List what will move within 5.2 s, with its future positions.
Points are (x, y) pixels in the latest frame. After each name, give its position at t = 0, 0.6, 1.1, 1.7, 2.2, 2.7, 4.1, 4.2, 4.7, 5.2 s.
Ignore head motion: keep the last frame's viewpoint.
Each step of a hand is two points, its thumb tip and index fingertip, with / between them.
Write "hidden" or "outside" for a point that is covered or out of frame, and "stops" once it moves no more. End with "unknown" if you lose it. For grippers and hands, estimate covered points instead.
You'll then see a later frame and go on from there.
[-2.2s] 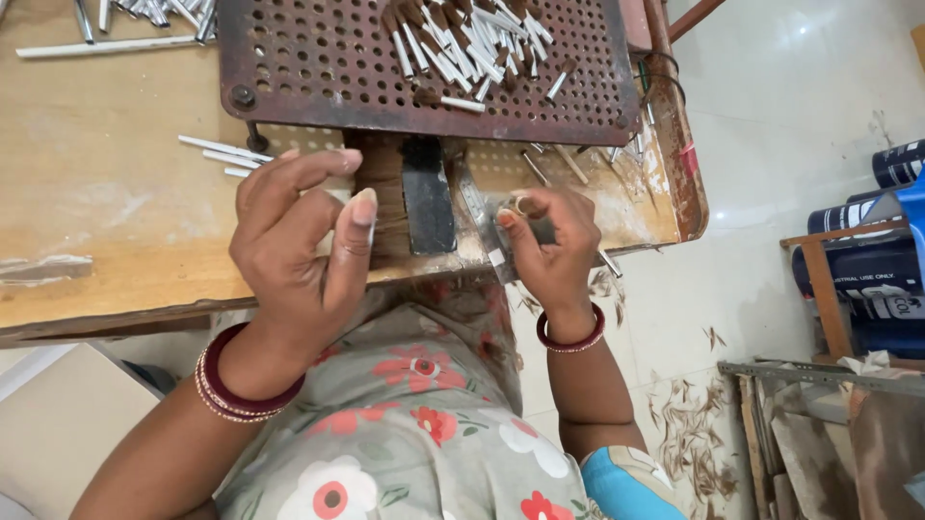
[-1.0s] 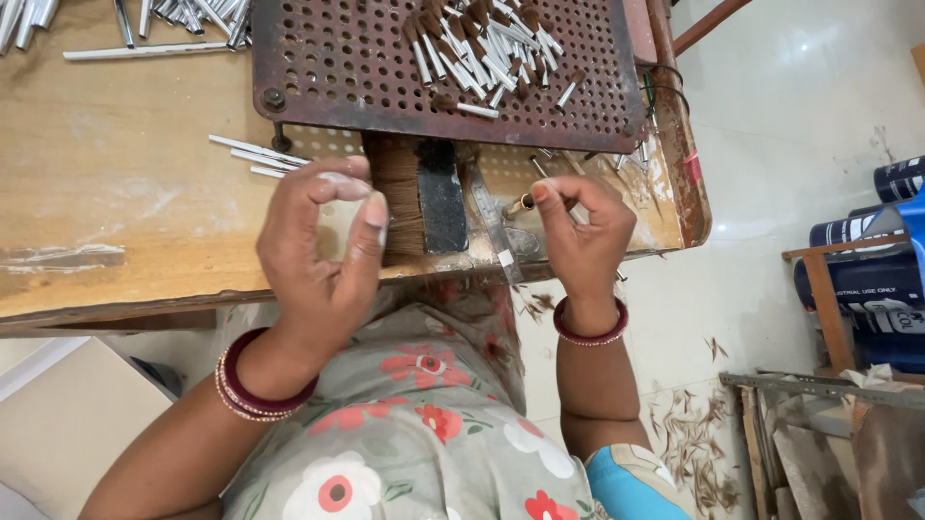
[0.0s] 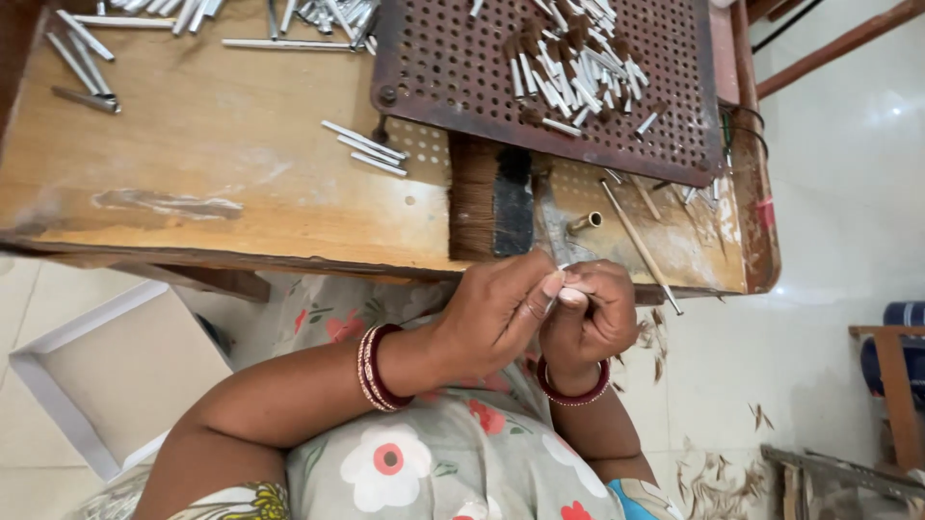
thin wooden rod with metal tips: (640, 247) (640, 247) (640, 247) (640, 247) (640, 247) (640, 247) (613, 318) (592, 314) (623, 286) (635, 231)
silver metal tube: (369, 150) (457, 220) (532, 279) (548, 292) (538, 291) (535, 296) (365, 112) stops
short silver ferrule: hidden hidden (550, 281) (559, 299) (552, 297) (554, 300) (494, 221) (497, 227) (499, 234) (558, 310)
tuft of brown bristles: (561, 280) (607, 273) (570, 284) (575, 304) (576, 306) (572, 303) hidden hidden (482, 220) (543, 296)
left hand: (554, 281)/(541, 286) (379, 157)/(386, 143) (506, 289)/(523, 264) (508, 304)/(533, 276) (514, 298)/(535, 274) (520, 302)/(531, 280) (485, 227)/(490, 223) (490, 230)/(495, 227) (501, 246)/(498, 244) (554, 315)/(544, 294)
right hand: (567, 287)/(574, 281) (624, 280)/(626, 265) (600, 291)/(590, 278) (589, 309)/(584, 298) (547, 355)/(574, 279) (565, 385)/(589, 273) (608, 301)/(624, 297) (578, 308)/(595, 303) (612, 277)/(630, 275) (548, 323)/(560, 303)

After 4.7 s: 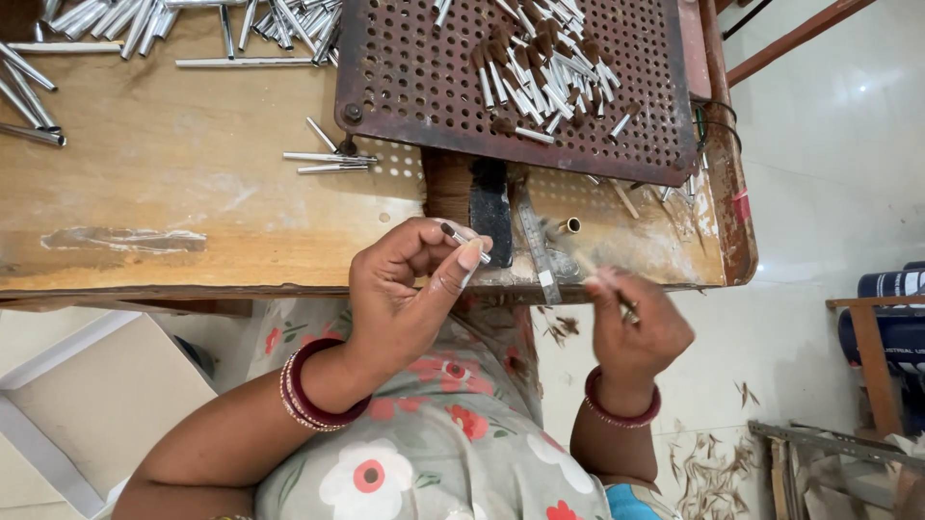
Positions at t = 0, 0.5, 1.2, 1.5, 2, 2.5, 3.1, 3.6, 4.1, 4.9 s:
thin wooden rod with metal tips: (600, 282) (607, 227) stops
short silver ferrule: (467, 243) (532, 315) (524, 329) (519, 337) (583, 315) (566, 318) hidden hidden hidden hidden
tuft of brown bristles: (448, 230) (516, 301) (546, 301) (557, 301) (573, 301) (559, 304) hidden hidden hidden hidden
tuft of brown bristles: hidden hidden hidden hidden hidden hidden hidden hidden (447, 243) (514, 277)
left hand: (470, 255)/(466, 252) (526, 322)/(515, 300) (507, 305)/(507, 301) (520, 323)/(521, 313) (518, 353)/(512, 328) (512, 355)/(506, 337) (441, 260)/(437, 182) (412, 232)/(387, 174) (444, 256)/(436, 239) (511, 285)/(495, 290)
right hand: (588, 274)/(605, 271) (524, 328)/(535, 306) (524, 348)/(535, 327) (518, 337)/(531, 328) (584, 321)/(591, 311) (573, 324)/(573, 315) (508, 243)/(513, 224) (455, 245)/(456, 232) (460, 241)/(469, 233) (515, 287)/(524, 277)

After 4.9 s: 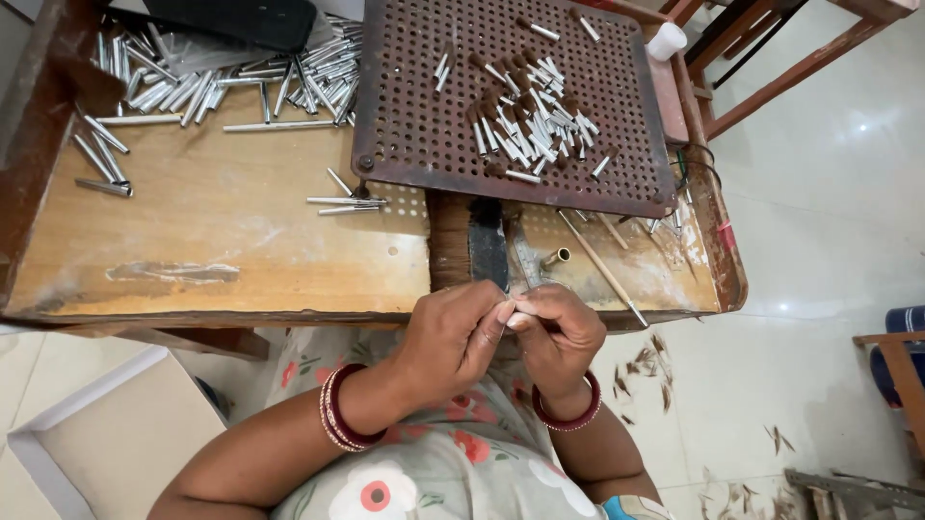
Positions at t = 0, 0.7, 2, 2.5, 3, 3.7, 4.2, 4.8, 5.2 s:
short brass tube mould: (555, 257) (555, 257) (571, 246) (564, 245) (553, 244) stops
silver metal tube: (348, 209) (348, 209) (348, 209) (348, 209) (348, 209) (348, 209) (348, 209) (435, 259) (505, 300)
tuft of brown bristles: (513, 305) (541, 309) (572, 246) (567, 246) (567, 251) (558, 299) (541, 301) (565, 294) (542, 307)
left hand: (509, 310)/(495, 316) (530, 303)/(515, 310) (461, 228)/(447, 217) (430, 218)/(411, 217) (468, 242)/(446, 226) (547, 294)/(540, 299) (531, 299)/(522, 306) (342, 213)/(342, 190) (484, 316)/(500, 290)
right hand: (515, 314)/(524, 306) (545, 316)/(551, 309) (543, 258)/(561, 253) (538, 257)/(559, 253) (563, 241)/(572, 240) (586, 303)/(577, 297) (540, 305)/(547, 300) (576, 303)/(583, 290) (567, 310)/(553, 304)

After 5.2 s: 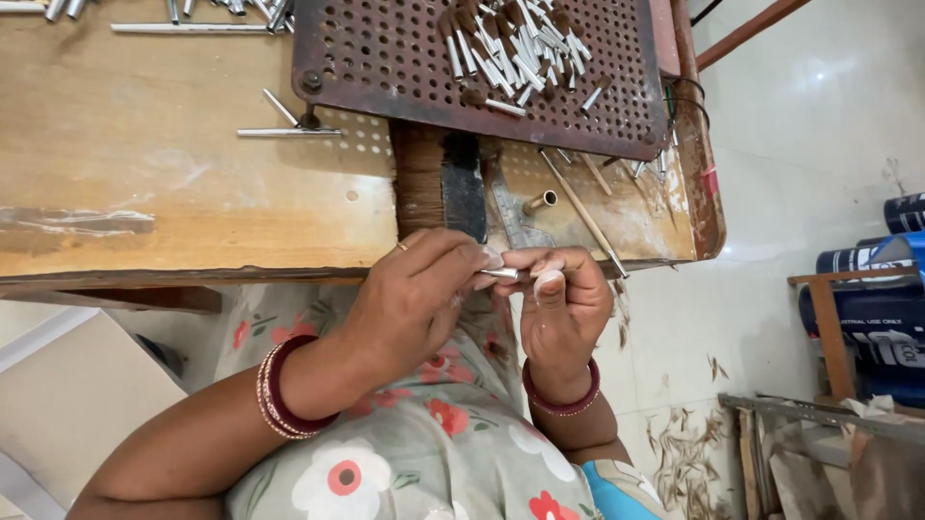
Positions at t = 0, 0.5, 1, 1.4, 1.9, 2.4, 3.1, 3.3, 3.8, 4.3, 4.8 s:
thin wooden rod with metal tips: (582, 212) (582, 212) (582, 212) (582, 212) (582, 212) (582, 212) (547, 294) (531, 284) (594, 219) (603, 211) (603, 211)
silver metal tube: (491, 272) (501, 280) (490, 278) (483, 283) (489, 293) (184, 103) stops
short silver ferrule: (509, 273) (515, 285) (508, 282) (505, 285) (516, 297) (507, 260) (442, 217) (442, 220) (470, 243) (509, 299) (501, 311)
tuft of brown bristles: (528, 273) (526, 287) (528, 287) (529, 287) hidden hidden hidden hidden (457, 234) hidden hidden
left hand: (464, 285)/(483, 256) (469, 294)/(489, 264) (469, 289)/(486, 263) (479, 292)/(486, 270) (464, 309)/(483, 282) (490, 273)/(496, 258) (437, 223)/(437, 222) (440, 228)/(437, 227) (473, 259)/(459, 260) (488, 291)/(487, 270) (476, 281)/(473, 287)
right hand: (556, 278)/(539, 269) (545, 295)/(541, 276) (496, 313)/(520, 275) (541, 339)/(570, 255) (512, 307)/(528, 284) (510, 281)/(526, 266) (543, 290)/(562, 285) (533, 284)/(549, 278) (602, 229)/(608, 215) (513, 321)/(518, 290) (505, 330)/(518, 305)

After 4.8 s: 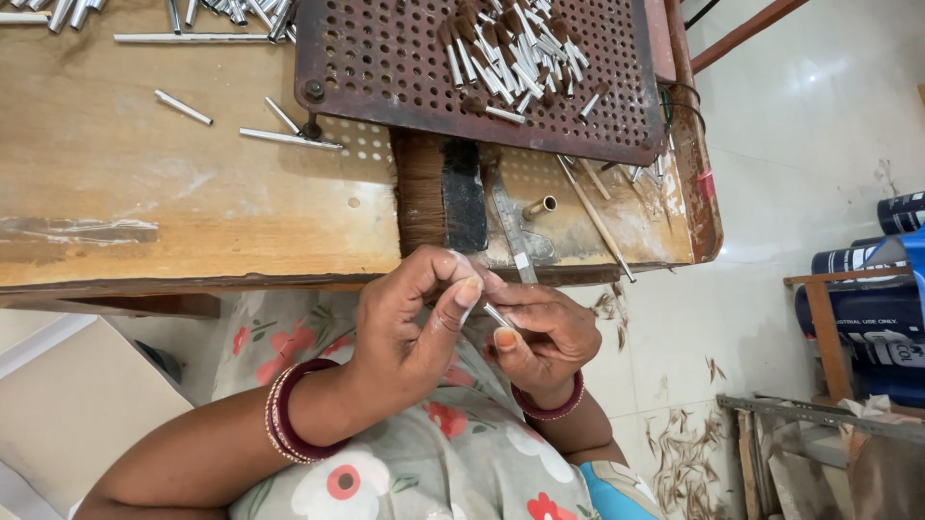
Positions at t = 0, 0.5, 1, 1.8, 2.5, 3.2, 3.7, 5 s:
short silver ferrule: (496, 316) (502, 333) (549, 305) hidden hidden hidden hidden hidden
tuft of brown bristles: hidden hidden hidden hidden hidden (422, 229) (472, 271) (566, 216)
left hand: (470, 287)/(467, 292) (498, 320)/(493, 305) (501, 353)/(482, 326) (411, 205)/(402, 166) (401, 236)/(383, 171) (411, 246)/(404, 227) (463, 263)/(441, 261) (534, 236)/(517, 210)
right hand: (499, 335)/(512, 311) (499, 349)/(515, 332) (556, 309)/(561, 300) (589, 124)/(597, 88) (446, 257)/(458, 243) (431, 229)/(441, 225) (483, 264)/(500, 262) (577, 221)/(575, 215)

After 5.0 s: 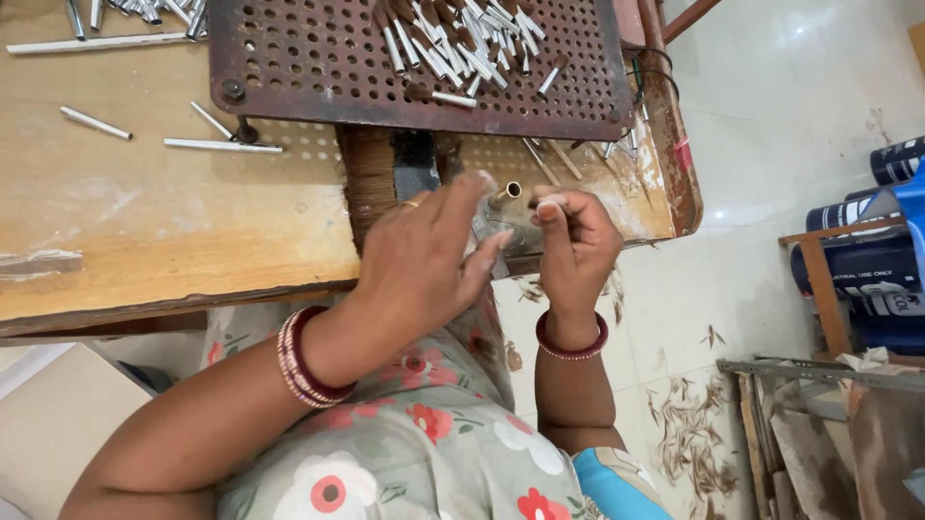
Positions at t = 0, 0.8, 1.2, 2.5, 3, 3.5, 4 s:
silver metal tube: (95, 123) (95, 123) (95, 123) (95, 123) (95, 123) (95, 123) (136, 135)
tuft of brown bristles: (538, 199) (523, 197) (521, 197) (529, 190) (510, 261) (480, 267) (531, 251)
left hand: (500, 224)/(480, 198) (489, 222)/(514, 159) (383, 189)/(367, 201) (379, 202)/(354, 194) (496, 259)/(489, 265) (459, 262)/(455, 275) (126, 130)/(116, 107)
right hand: (548, 204)/(547, 198) (505, 241)/(536, 176) (495, 209)/(514, 194) (543, 183)/(543, 181) (537, 269)/(532, 255) (483, 264)/(493, 259) (544, 256)/(551, 241)

